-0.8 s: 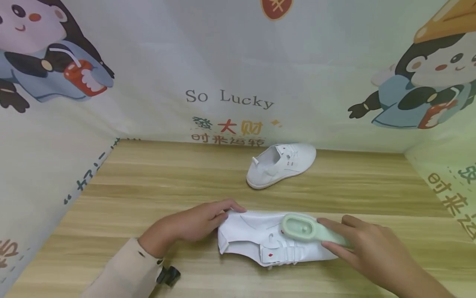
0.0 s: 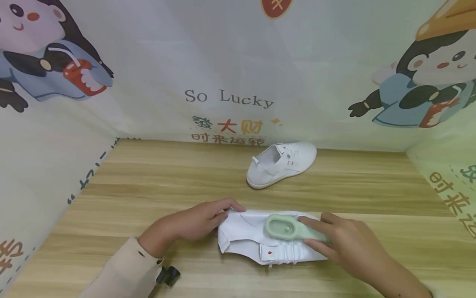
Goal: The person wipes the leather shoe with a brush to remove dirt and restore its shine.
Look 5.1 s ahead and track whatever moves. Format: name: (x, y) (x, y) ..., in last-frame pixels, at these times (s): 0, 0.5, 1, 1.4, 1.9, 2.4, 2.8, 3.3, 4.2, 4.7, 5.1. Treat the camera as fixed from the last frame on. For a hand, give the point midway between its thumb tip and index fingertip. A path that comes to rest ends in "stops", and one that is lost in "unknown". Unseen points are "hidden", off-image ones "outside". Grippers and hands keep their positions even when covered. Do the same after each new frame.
light green shoe brush: (299, 230) (276, 234) (275, 233) (292, 232) (303, 232) (290, 232) (277, 234) (277, 234) (302, 232) (308, 231) (313, 234)
right hand: (291, 226) (269, 228) (268, 228) (284, 227) (297, 227) (282, 228) (270, 229) (272, 227) (296, 227) (300, 227) (305, 230)

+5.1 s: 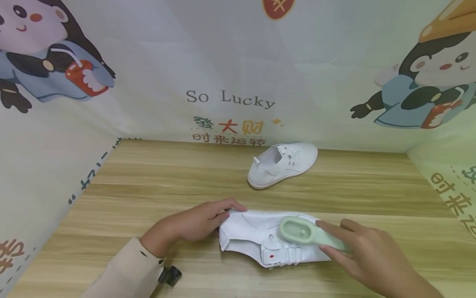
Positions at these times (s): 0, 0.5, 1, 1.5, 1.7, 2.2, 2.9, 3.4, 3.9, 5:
white leather shoe: (274, 240) (275, 236) (276, 231) (276, 231) (276, 231) (277, 229) (280, 226) (281, 226) (251, 222) (171, 192)
light green shoe brush: (314, 235) (307, 221) (311, 217) (311, 216) (311, 216) (312, 216) (318, 211) (330, 201) (337, 199) (333, 211)
left hand: (233, 208) (234, 205) (234, 202) (231, 205) (228, 209) (226, 208) (232, 200) (233, 221) (201, 216) (136, 198)
right hand: (306, 230) (300, 219) (304, 214) (304, 213) (304, 214) (305, 213) (311, 210) (323, 203) (328, 201) (327, 210)

